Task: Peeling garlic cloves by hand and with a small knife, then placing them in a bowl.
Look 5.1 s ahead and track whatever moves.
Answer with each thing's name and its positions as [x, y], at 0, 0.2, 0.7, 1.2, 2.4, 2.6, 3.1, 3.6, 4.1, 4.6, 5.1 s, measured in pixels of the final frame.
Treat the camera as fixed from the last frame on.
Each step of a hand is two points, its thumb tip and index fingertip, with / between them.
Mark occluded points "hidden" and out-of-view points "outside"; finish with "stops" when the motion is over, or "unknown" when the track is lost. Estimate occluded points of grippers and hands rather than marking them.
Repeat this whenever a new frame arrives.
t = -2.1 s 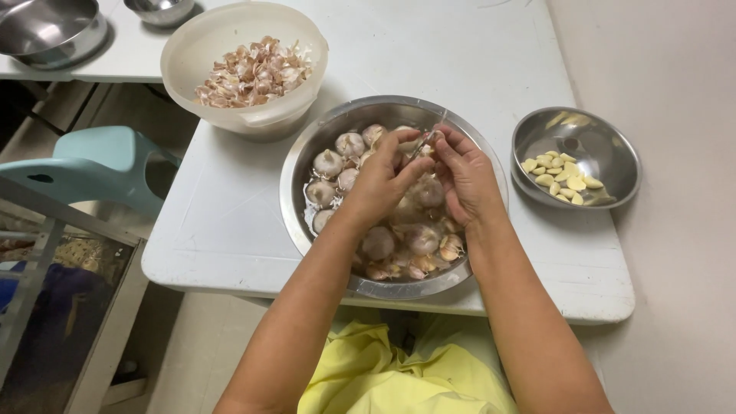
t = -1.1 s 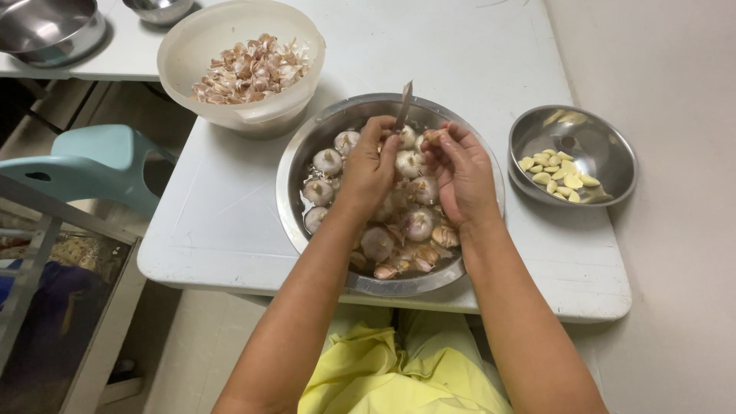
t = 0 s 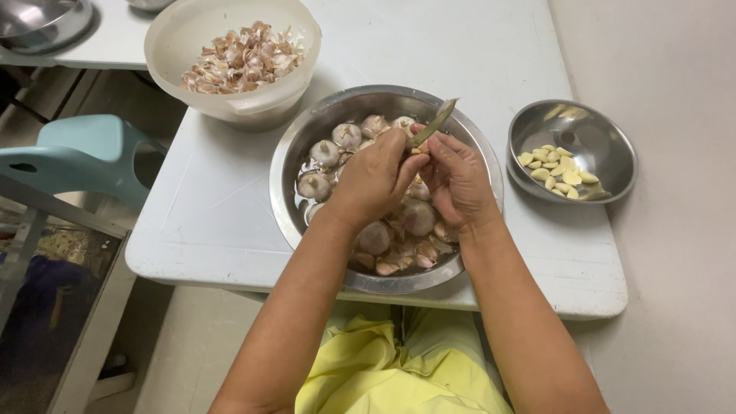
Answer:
small knife with dark green handle: [423, 135] [423, 137] [425, 139] [426, 139] [420, 133] [426, 139] [401, 116] [409, 130] [420, 144] stops
garlic clove: [421, 147] [421, 149] [420, 151] [420, 151] [417, 155] [418, 160] [428, 138] [427, 136] stops
left hand: [427, 159]/[402, 158] [428, 161]/[404, 158] [430, 159]/[404, 158] [429, 158]/[405, 158] [418, 148]/[392, 166] [420, 155]/[393, 168] [403, 139]/[386, 156] [400, 138]/[409, 114] [421, 154]/[435, 116] [407, 145]/[422, 121] [417, 150]/[426, 118]
right hand: [430, 139]/[421, 128] [431, 140]/[421, 129] [430, 143]/[418, 132] [431, 143]/[419, 132] [422, 149]/[423, 153] [428, 154]/[426, 157] [437, 137]/[432, 121] [436, 139]/[432, 124] [436, 137]/[431, 128] [439, 137]/[434, 124] [439, 137]/[439, 120]

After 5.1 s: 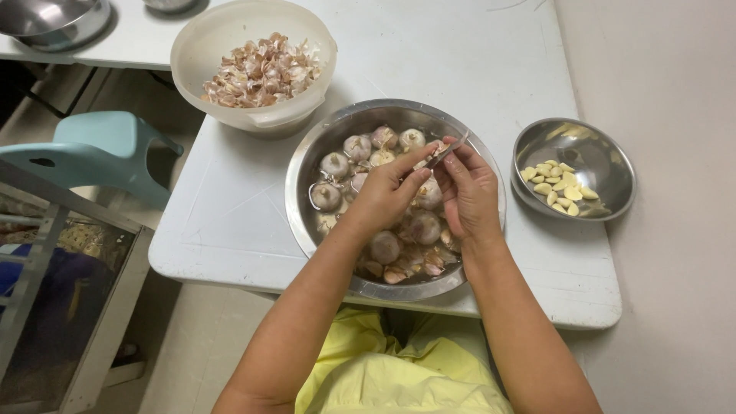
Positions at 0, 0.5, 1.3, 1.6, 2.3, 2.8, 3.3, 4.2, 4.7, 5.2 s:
small knife with dark green handle: [430, 162] [414, 169] [330, 143] [279, 109] [396, 128] [408, 148] [408, 151] [396, 163] [397, 162] [406, 158]
left hand: [428, 168]/[437, 139] [417, 158]/[427, 142] [311, 109]/[305, 90] [269, 76]/[279, 89] [398, 134]/[401, 116] [405, 155]/[412, 129] [408, 156]/[413, 132] [400, 145]/[398, 145] [399, 144]/[401, 142] [406, 151]/[408, 143]
right hand: [448, 155]/[449, 138] [452, 156]/[454, 140] [490, 129]/[482, 116] [396, 199]/[379, 197] [418, 138]/[419, 123] [415, 142]/[415, 128] [413, 140]/[419, 129] [412, 139]/[414, 127] [417, 140]/[416, 127] [423, 139]/[420, 127]

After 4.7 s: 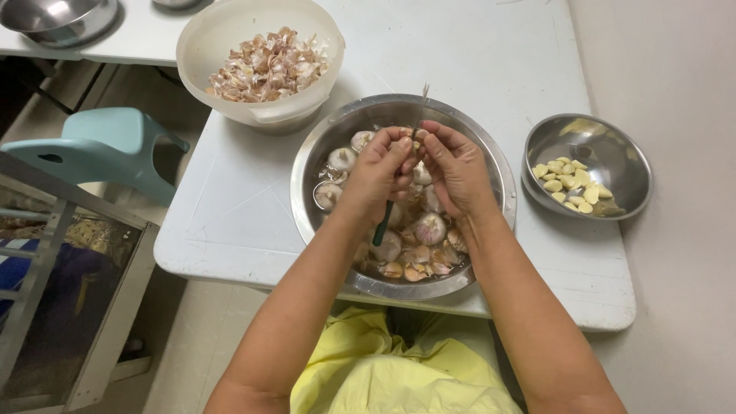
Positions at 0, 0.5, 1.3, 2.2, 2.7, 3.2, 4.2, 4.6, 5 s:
small knife with dark green handle: [406, 155] [414, 151] [399, 138] [422, 150] [411, 161] [409, 158] [410, 162] [411, 161] [416, 177]
garlic clove: [417, 136] [422, 134] [421, 136] [428, 133] [428, 136] [425, 134] [426, 134] [429, 133] [444, 135]
left hand: [407, 137]/[410, 135] [415, 144]/[417, 136] [397, 134]/[397, 127] [420, 148]/[424, 129] [411, 143]/[420, 128] [410, 142]/[417, 126] [407, 147]/[418, 127] [412, 147]/[422, 126] [424, 159]/[437, 140]
right hand: [426, 134]/[425, 120] [432, 132]/[430, 120] [429, 135]/[429, 118] [426, 138]/[433, 125] [433, 138]/[433, 124] [432, 132]/[433, 112] [431, 134]/[436, 107] [437, 129]/[432, 119] [457, 131]/[449, 124]

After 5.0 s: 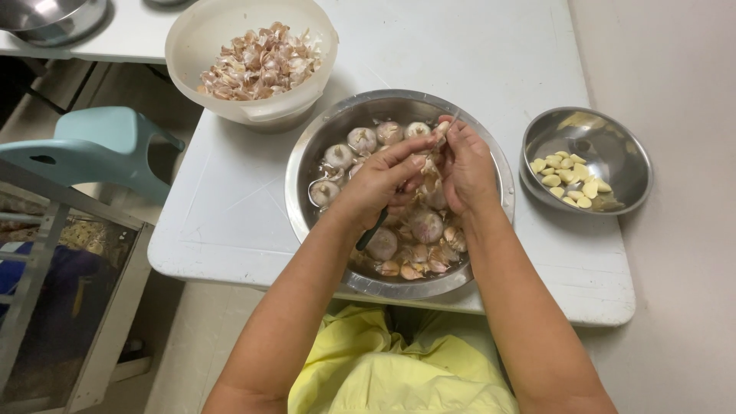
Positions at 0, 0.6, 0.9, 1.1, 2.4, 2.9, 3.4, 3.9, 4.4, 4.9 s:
small knife with dark green handle: [412, 175] [414, 166] [424, 149] [417, 156] [369, 160] [373, 158] [376, 145] [369, 149] [382, 146] [381, 147]
left hand: [420, 157]/[432, 137] [418, 155]/[426, 125] [420, 154]/[430, 120] [413, 151]/[423, 125] [366, 127]/[365, 104] [371, 129]/[371, 112] [402, 138]/[396, 133] [381, 133]/[385, 129] [403, 144]/[400, 145] [405, 140]/[403, 146]
right hand: [453, 127]/[445, 120] [447, 121]/[444, 120] [443, 123]/[440, 124] [444, 122]/[438, 127] [401, 182]/[384, 167] [407, 152]/[406, 137] [407, 144]/[406, 132] [410, 147]/[412, 130] [407, 144]/[407, 131] [411, 139]/[409, 130]

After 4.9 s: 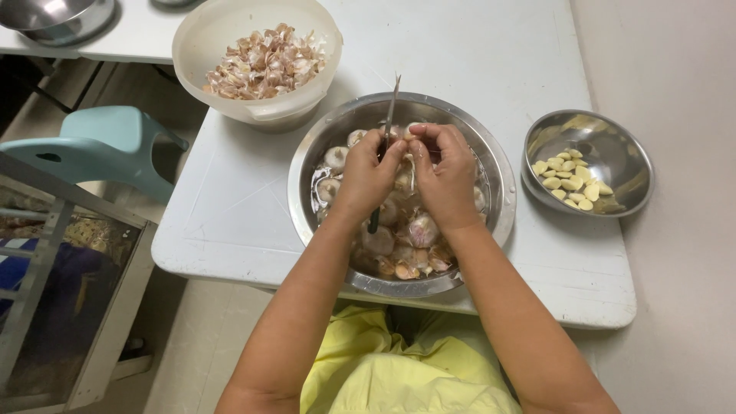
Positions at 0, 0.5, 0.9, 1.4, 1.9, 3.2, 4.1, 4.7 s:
small knife with dark green handle: [384, 147] [386, 149] [365, 150] [374, 146] [384, 145] [381, 104] [426, 149] [420, 158]
garlic clove: [407, 139] [417, 134] [420, 139] [402, 138] [405, 143] [420, 132] [430, 139] [429, 137]
left hand: [407, 140]/[406, 146] [401, 139]/[404, 145] [377, 124]/[381, 128] [396, 131]/[400, 133] [404, 144]/[401, 141] [388, 104]/[397, 109] [424, 156]/[432, 127] [420, 159]/[427, 136]
right hand: [414, 139]/[412, 131] [420, 137]/[417, 127] [439, 137]/[436, 128] [403, 143]/[407, 131] [408, 148]/[408, 138] [428, 135]/[428, 123] [434, 139]/[431, 123] [436, 137]/[430, 123]

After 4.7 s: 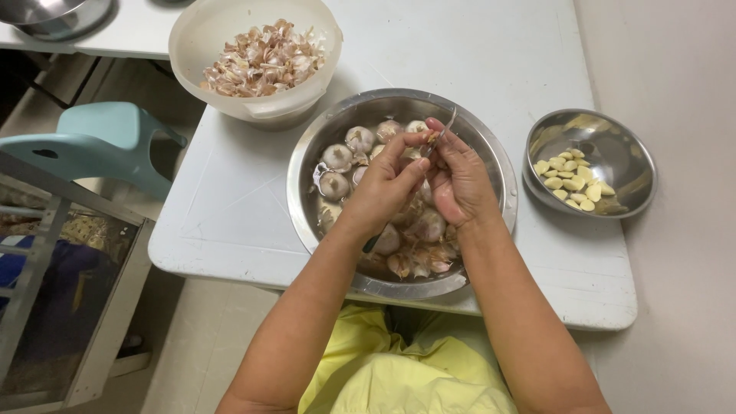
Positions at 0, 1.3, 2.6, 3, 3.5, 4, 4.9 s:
small knife with dark green handle: [422, 159] [394, 161] [427, 153] [422, 151] [411, 168] [398, 188] [409, 172]
left hand: [422, 159]/[430, 136] [397, 137]/[396, 130] [426, 161]/[424, 124] [426, 155]/[428, 118] [415, 150]/[420, 127] [408, 147]/[408, 118] [414, 150]/[419, 127]

